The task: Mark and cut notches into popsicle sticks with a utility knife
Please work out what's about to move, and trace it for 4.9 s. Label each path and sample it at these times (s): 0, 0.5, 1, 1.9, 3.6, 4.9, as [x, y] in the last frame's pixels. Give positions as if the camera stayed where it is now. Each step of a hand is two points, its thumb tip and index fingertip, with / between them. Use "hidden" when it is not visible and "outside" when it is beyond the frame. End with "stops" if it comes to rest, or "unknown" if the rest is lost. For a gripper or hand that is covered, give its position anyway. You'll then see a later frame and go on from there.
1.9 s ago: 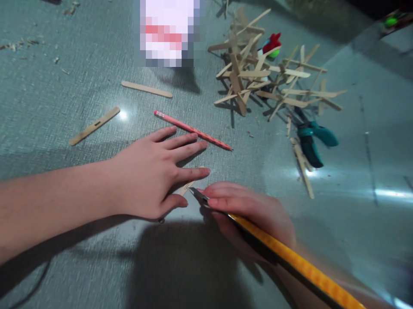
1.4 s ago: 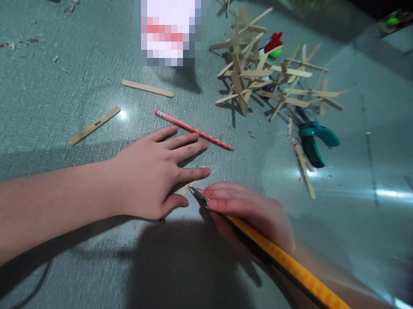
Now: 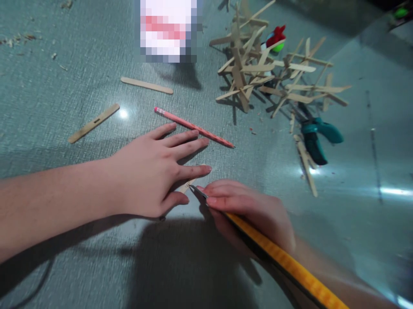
yellow and black utility knife: [263, 247] [263, 246] [262, 241] [260, 240] [259, 248] [329, 227]
wooden popsicle stick with pencil marks: [185, 186] [186, 185] [186, 185] [185, 185] [186, 183] [191, 198]
right hand: [211, 210]/[203, 212] [214, 211]/[210, 216] [209, 206]/[203, 208] [209, 210]/[206, 211] [201, 208]/[204, 221] [305, 218]/[250, 194]

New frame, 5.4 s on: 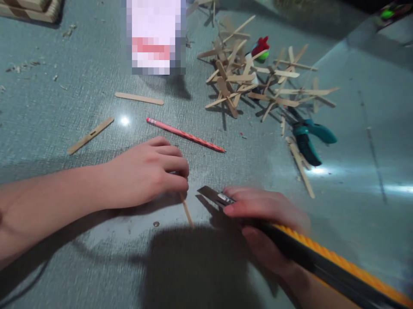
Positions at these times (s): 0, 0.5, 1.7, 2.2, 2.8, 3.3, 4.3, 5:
yellow and black utility knife: [289, 226] [277, 224] [234, 193] [238, 189] [225, 188] [222, 208] [212, 205] [216, 212]
wooden popsicle stick with pencil marks: [185, 204] [180, 207] [172, 188] [176, 183] [176, 170] [180, 168] [180, 168] [181, 165]
left hand: [185, 188]/[181, 193] [188, 190]/[180, 196] [171, 209]/[157, 211] [158, 188]/[154, 195] [163, 187]/[164, 186] [168, 195]/[170, 189] [171, 194]/[173, 186] [164, 181]/[166, 185]

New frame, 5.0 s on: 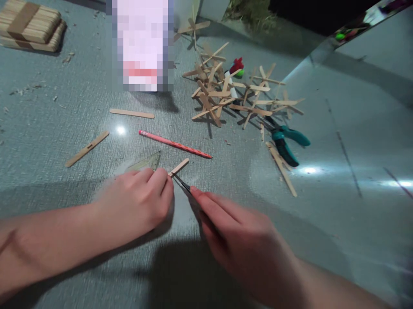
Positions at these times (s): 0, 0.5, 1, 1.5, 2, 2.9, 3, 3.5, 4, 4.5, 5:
yellow and black utility knife: [205, 215] [212, 214] [206, 214] [205, 207] [201, 203] [200, 202] [199, 201] [195, 197] stops
left hand: [158, 188]/[160, 192] [169, 181]/[156, 188] [171, 180]/[158, 188] [170, 180]/[158, 191] [169, 177]/[158, 190] stops
right hand: [210, 213]/[187, 192] [212, 212]/[191, 189] [210, 214]/[188, 191] [212, 211]/[191, 192] [208, 208]/[187, 188] [207, 210]/[187, 188] [208, 208]/[186, 186] [206, 205]/[184, 183] [204, 207]/[185, 183] [202, 214]/[176, 184] [204, 206]/[184, 182]

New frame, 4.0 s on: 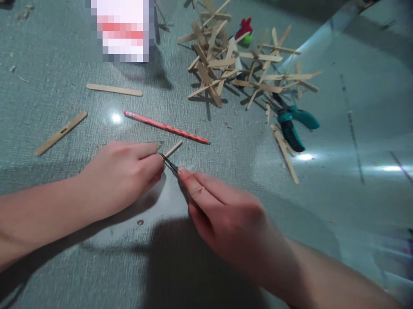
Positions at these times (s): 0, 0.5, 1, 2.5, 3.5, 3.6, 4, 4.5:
yellow and black utility knife: [188, 186] [186, 186] [187, 185] [284, 174] [222, 228] [222, 228] [216, 229] [211, 233]
wooden popsicle stick with pencil marks: [167, 154] [167, 154] [166, 154] [169, 186] [171, 180] [170, 181] [173, 178] [173, 176]
left hand: [159, 165]/[147, 179] [161, 164]/[146, 181] [158, 163]/[145, 178] [170, 175]/[174, 172] [164, 166]/[167, 177] [164, 166]/[167, 177] stops
right hand: [197, 198]/[176, 172] [195, 204]/[166, 174] [197, 197]/[175, 171] [231, 155]/[218, 138] [193, 199]/[180, 197] [193, 200]/[180, 198] [192, 202]/[171, 198] [190, 201]/[165, 199]

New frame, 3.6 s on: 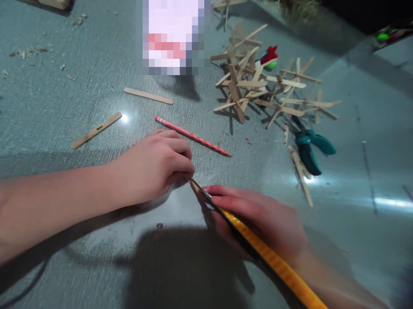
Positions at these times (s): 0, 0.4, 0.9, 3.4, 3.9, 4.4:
yellow and black utility knife: [252, 241] [246, 242] [244, 245] [240, 249] [218, 259] [209, 259]
wooden popsicle stick with pencil marks: [194, 186] [195, 184] [195, 182] [196, 182] [197, 182] [202, 182]
right hand: [216, 209]/[207, 205] [215, 211]/[199, 204] [214, 209]/[193, 204] [211, 215]/[188, 208] [202, 217]/[190, 209] [200, 215]/[189, 212]

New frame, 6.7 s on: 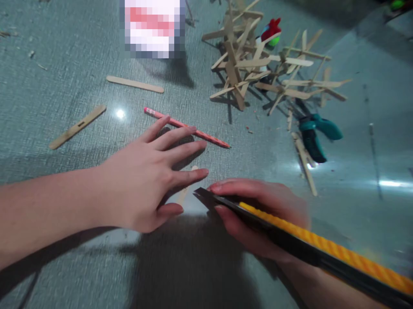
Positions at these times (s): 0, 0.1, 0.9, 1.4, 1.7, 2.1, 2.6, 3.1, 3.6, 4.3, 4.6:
yellow and black utility knife: [284, 233] [282, 232] [268, 240] [261, 245] [271, 242] [259, 246] [266, 242] [267, 240] [255, 248] [269, 235] [261, 246]
left hand: [177, 204]/[206, 175] [177, 204]/[208, 173] [191, 209]/[208, 175] [187, 206]/[207, 176] [186, 208]/[208, 175] [188, 207]/[208, 175] [186, 206]/[206, 176] [186, 206]/[206, 175] [186, 206]/[205, 177] [188, 207]/[206, 174] [185, 205]/[206, 174]
right hand: [217, 198]/[210, 194] [216, 202]/[203, 203] [205, 208]/[199, 214] [205, 213]/[196, 216] [203, 204]/[200, 213] [202, 210]/[194, 213] [204, 206]/[199, 214] [204, 207]/[197, 215] [201, 217]/[192, 222] [204, 201]/[200, 211] [203, 211]/[197, 216]

